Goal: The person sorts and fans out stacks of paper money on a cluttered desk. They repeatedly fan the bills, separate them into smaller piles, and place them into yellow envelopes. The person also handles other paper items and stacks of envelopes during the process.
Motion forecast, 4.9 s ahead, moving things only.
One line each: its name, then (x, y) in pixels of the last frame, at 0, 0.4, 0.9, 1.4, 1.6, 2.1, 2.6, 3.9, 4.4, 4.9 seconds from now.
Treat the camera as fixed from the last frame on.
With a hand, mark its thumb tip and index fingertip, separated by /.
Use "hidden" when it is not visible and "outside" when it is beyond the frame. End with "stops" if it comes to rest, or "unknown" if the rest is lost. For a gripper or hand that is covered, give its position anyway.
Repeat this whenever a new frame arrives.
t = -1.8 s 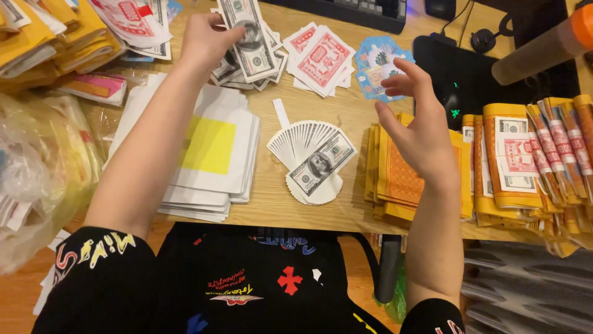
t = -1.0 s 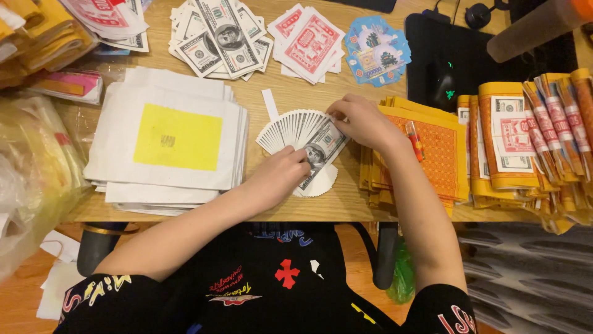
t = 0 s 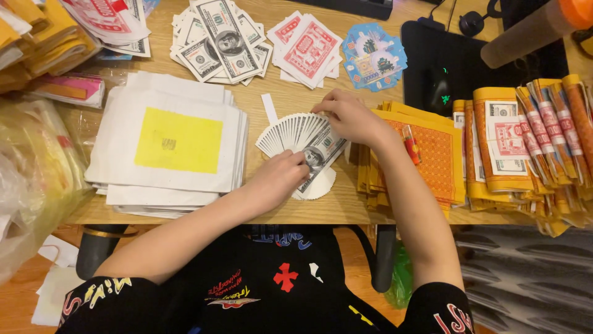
small bunch of dollar bills: (320, 154) (321, 154) (312, 166) (315, 121) (318, 130) (263, 40) (232, 33) stops
small bunch of dollar bills: hidden hidden hidden hidden hidden (312, 155) (312, 155) (312, 155) (317, 153) (312, 128)
left hand: (304, 179)/(302, 180) (304, 179)/(303, 180) (323, 128)/(320, 121) (321, 135)/(332, 128) (323, 144)/(337, 132) (225, 37)/(222, 30) (319, 192)/(314, 187) (311, 186)/(311, 187) (316, 190)/(314, 189) (320, 156)/(334, 132)
right hand: (330, 114)/(313, 113) (327, 124)/(320, 118) (336, 143)/(318, 105) (376, 111)/(356, 86) (354, 109)/(357, 68) (308, 57)/(306, 54) (319, 59)/(312, 66) (308, 116)/(290, 117) (320, 130)/(306, 107) (350, 96)/(345, 56)

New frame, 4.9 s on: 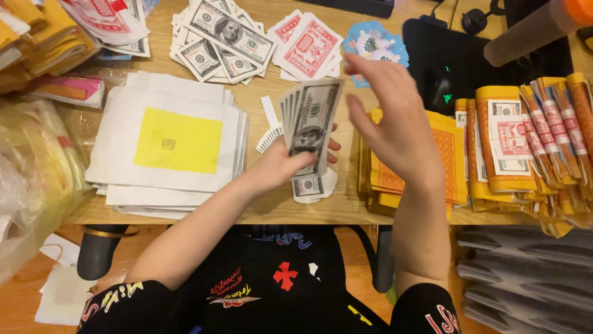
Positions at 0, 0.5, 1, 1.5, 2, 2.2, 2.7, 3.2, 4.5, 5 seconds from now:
small bunch of dollar bills: (311, 128) (304, 144) (231, 29) (216, 32) (216, 32) (216, 32) (216, 32) (216, 32) hidden hidden
small bunch of dollar bills: hidden hidden (305, 155) (305, 155) (305, 155) (305, 155) (305, 155) (306, 156) (260, 48) (230, 37)
left hand: (319, 156)/(333, 132) (305, 145)/(314, 130) (226, 30)/outside (313, 182)/(313, 182) (316, 184)/(312, 188) (316, 184)/(312, 188) (316, 185)/(313, 188) (317, 185)/(314, 187) (258, 58)/(265, 51) (304, 144)/(300, 135)
right hand: (349, 96)/(345, 55) (333, 117)/(331, 115) (338, 91)/(332, 67) (309, 124)/(301, 110) (304, 127)/(281, 124) (298, 132)/(287, 124) (294, 132)/(275, 126) (298, 137)/(291, 125) (363, 103)/(358, 78) (309, 124)/(302, 108)

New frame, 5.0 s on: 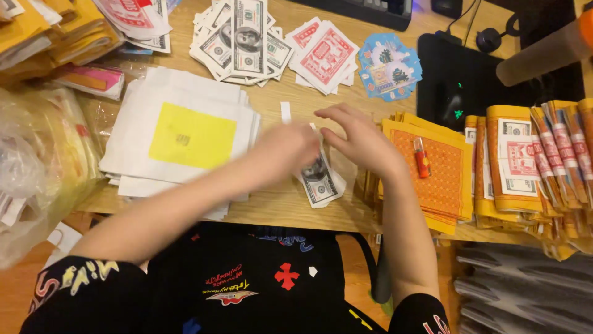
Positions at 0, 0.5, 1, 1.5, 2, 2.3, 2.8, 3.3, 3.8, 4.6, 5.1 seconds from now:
fanned stack of dollar bills: (316, 173) (302, 156) (305, 158) (341, 168) (341, 172) (338, 173) (337, 170) (336, 174) (315, 173) (254, 36) (251, 44)
small bunch of dollar bills: hidden hidden hidden hidden hidden hidden hidden hidden hidden (359, 148) (333, 169)
left hand: (315, 150)/(311, 142) (326, 206)/(326, 202) (325, 207)/(326, 201) (317, 149)/(316, 142) (318, 151)/(320, 145) (313, 150)/(314, 149) (315, 151)/(311, 131) (319, 180)/(331, 174) (310, 167)/(314, 155) (243, 36)/(238, 18) (327, 132)/(332, 121)
right hand: (323, 131)/(316, 115) (304, 153)/(324, 142) (305, 167)/(317, 157) (337, 167)/(342, 161) (332, 166)/(337, 160) (329, 167)/(334, 161) (328, 175)/(332, 158) (397, 177)/(356, 146) (345, 194)/(361, 136) (378, 148)/(376, 142) (339, 157)/(355, 138)

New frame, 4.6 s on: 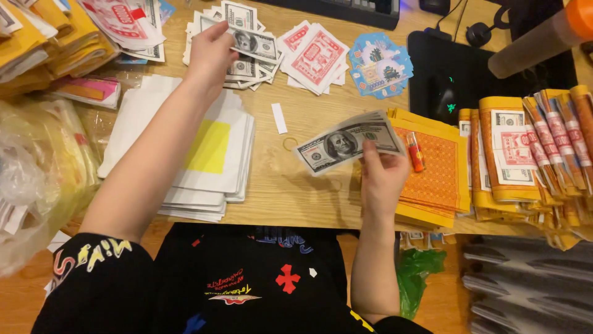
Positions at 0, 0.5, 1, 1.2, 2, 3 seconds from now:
small bunch of dollar bills: (348, 143) (321, 163) (321, 153) (319, 156) (301, 124) (309, 88)
left hand: (230, 40)/(225, 23) (311, 127)/(317, 116) (307, 139)/(318, 137) (308, 143)/(319, 141) (285, 137)/(286, 118) unknown
right hand: (367, 141)/(366, 137) (328, 151)/(342, 132) (331, 148)/(341, 133) (329, 149)/(338, 133) (314, 145)/(315, 137) (315, 118)/(321, 112)

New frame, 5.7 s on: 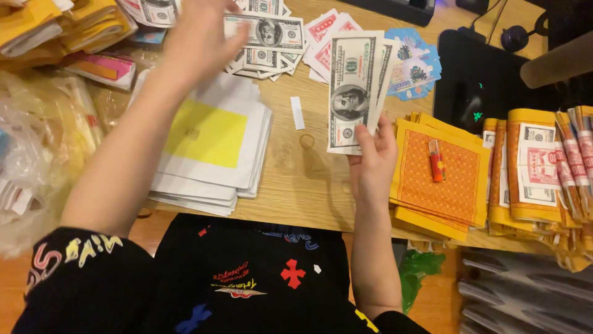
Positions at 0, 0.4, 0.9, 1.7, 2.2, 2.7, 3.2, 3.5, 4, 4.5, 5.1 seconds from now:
small bunch of dollar bills: (357, 93) (284, 110) (261, 29) (247, 17) stops
red lighter: (435, 161) (435, 161) (435, 161) (443, 156) (431, 100) (437, 110) stops
white paper sheets with yellow square: (199, 132) (199, 132) (199, 132) (199, 132) (199, 132) (199, 132) (199, 132) (196, 125) (228, 80) (336, 86) (332, 107)
yellow paper sheets with orange pattern: (438, 175) (438, 175) (438, 175) (438, 175) (438, 175) (438, 175) (438, 175) (456, 154) (416, 127) (365, 105) (377, 109)
right hand: (358, 126)/(368, 108) (307, 152)/(305, 138) (321, 143)/(318, 131) (440, 158)/(449, 146) (442, 103)/(439, 97) (442, 220)/(438, 176) (440, 209)/(435, 173) (474, 196)/(473, 163) (435, 160)/(463, 124) (350, 157)/(368, 115) (334, 163)/(366, 124)

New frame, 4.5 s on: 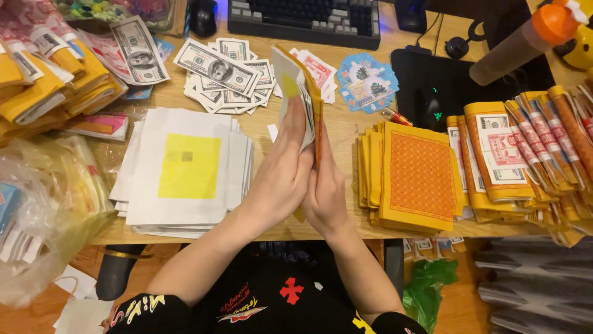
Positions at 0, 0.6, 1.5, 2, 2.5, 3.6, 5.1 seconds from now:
small bunch of dollar bills: (217, 68) (217, 68) (217, 68) (217, 68) (217, 68) (217, 68) (316, 160)
white paper sheets with yellow square: (293, 107) (295, 124) (335, 185) (351, 158) (332, 218) hidden hidden
yellow paper sheets with orange pattern: (315, 116) (327, 118) (326, 165) (349, 103) (338, 184) (321, 178) (321, 159)
left hand: (307, 148)/(299, 101) (303, 154)/(305, 112) (299, 182)/(310, 166) (273, 180)/(277, 154) (262, 182)/(295, 187) (318, 176)/(312, 159) (308, 167)/(328, 172)
right hand: (314, 162)/(321, 124) (306, 172)/(326, 134) (392, 211)/(362, 167) (394, 148)/(397, 129) (389, 176)/(376, 172) (326, 151)/(346, 127) (341, 146)/(335, 128)

